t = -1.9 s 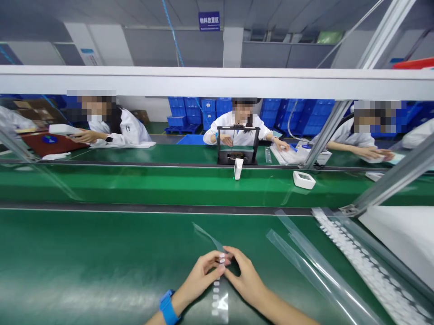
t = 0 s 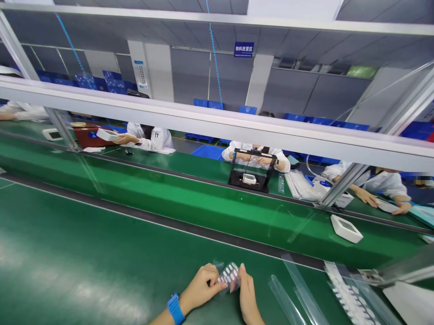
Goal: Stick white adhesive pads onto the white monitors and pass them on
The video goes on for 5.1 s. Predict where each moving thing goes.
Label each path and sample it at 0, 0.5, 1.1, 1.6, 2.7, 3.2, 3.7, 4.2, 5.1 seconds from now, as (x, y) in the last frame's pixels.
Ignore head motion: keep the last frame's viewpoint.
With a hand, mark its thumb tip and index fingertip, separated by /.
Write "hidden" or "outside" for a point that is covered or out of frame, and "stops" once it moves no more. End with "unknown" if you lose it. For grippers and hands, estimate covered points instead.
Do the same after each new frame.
left hand: (229, 281)/(209, 287) (228, 293)/(221, 286) (224, 273)/(209, 287) (222, 270)/(218, 289) (220, 268)/(216, 284) (219, 270)/(219, 281) (218, 266)/(217, 286) (220, 266)/(220, 284) (222, 268)/(219, 275)
right hand: (243, 266)/(233, 292) (236, 268)/(229, 293) (224, 279)/(228, 264) (235, 268)/(227, 274) (224, 282)/(223, 270) (222, 283)/(221, 270) (223, 282)/(224, 269) (223, 281)/(225, 268) (227, 280)/(225, 267)

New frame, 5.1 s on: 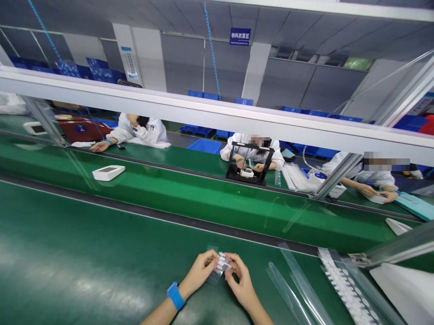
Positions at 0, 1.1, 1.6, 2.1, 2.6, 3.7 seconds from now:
clear strip of white adhesive pads: (222, 264) (218, 270) (217, 272) stops
left hand: (222, 258)/(219, 265) (221, 263)/(219, 271) (219, 266)/(212, 278) (218, 264)/(208, 280) (217, 266)/(216, 270) (217, 266)/(216, 270)
right hand: (227, 269)/(224, 257) (225, 266)/(220, 267) (222, 267)/(219, 269) (222, 265)/(219, 271) (222, 266)/(219, 269) (221, 266)/(221, 280)

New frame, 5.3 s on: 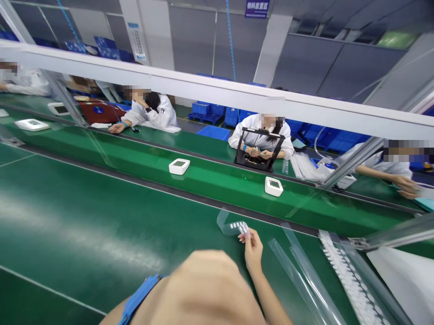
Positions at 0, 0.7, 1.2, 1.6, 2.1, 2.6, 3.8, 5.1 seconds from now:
clear strip of white adhesive pads: (234, 226) (220, 220) (179, 202) (169, 195) (172, 201) (214, 235) (223, 251) (217, 239)
white monitor with screen: (179, 166) (179, 166) (179, 166) (175, 157) (191, 202) (231, 224) (237, 228) (237, 228)
left hand: (222, 270)/(230, 262) (220, 224)/(222, 223) (179, 198)/(180, 194) (169, 194)/(171, 190) (175, 199)/(175, 193) (216, 231)/(218, 229) (227, 245)/(233, 244) (219, 232)/(222, 233)
right hand: (247, 232)/(242, 230) (231, 244)/(225, 235) (206, 183)/(208, 179) (185, 164)/(194, 162) (218, 222)/(202, 201) (242, 230)/(227, 225) (231, 243)/(227, 247) (238, 241)/(237, 244)

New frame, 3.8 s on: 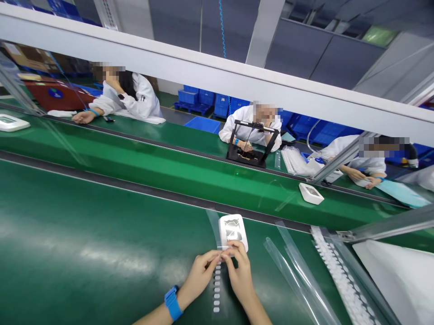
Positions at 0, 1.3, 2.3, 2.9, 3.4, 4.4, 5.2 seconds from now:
clear strip of white adhesive pads: (218, 264) (211, 249) (218, 256) (212, 248) (213, 247) (215, 250) (206, 240)
white monitor with screen: (233, 233) (233, 233) (233, 233) (233, 233) (233, 233) (234, 235) (232, 176)
left hand: (223, 257)/(229, 254) (213, 242)/(216, 241) (223, 258)/(222, 255) (216, 246)/(217, 243) (217, 246)/(217, 243) (219, 249)/(218, 250) (207, 233)/(206, 238)
right hand: (227, 254)/(222, 259) (234, 247)/(232, 252) (228, 251)/(223, 254) (227, 255)/(223, 259) (244, 245)/(244, 249) (244, 244)/(247, 237) (237, 177)/(239, 174)

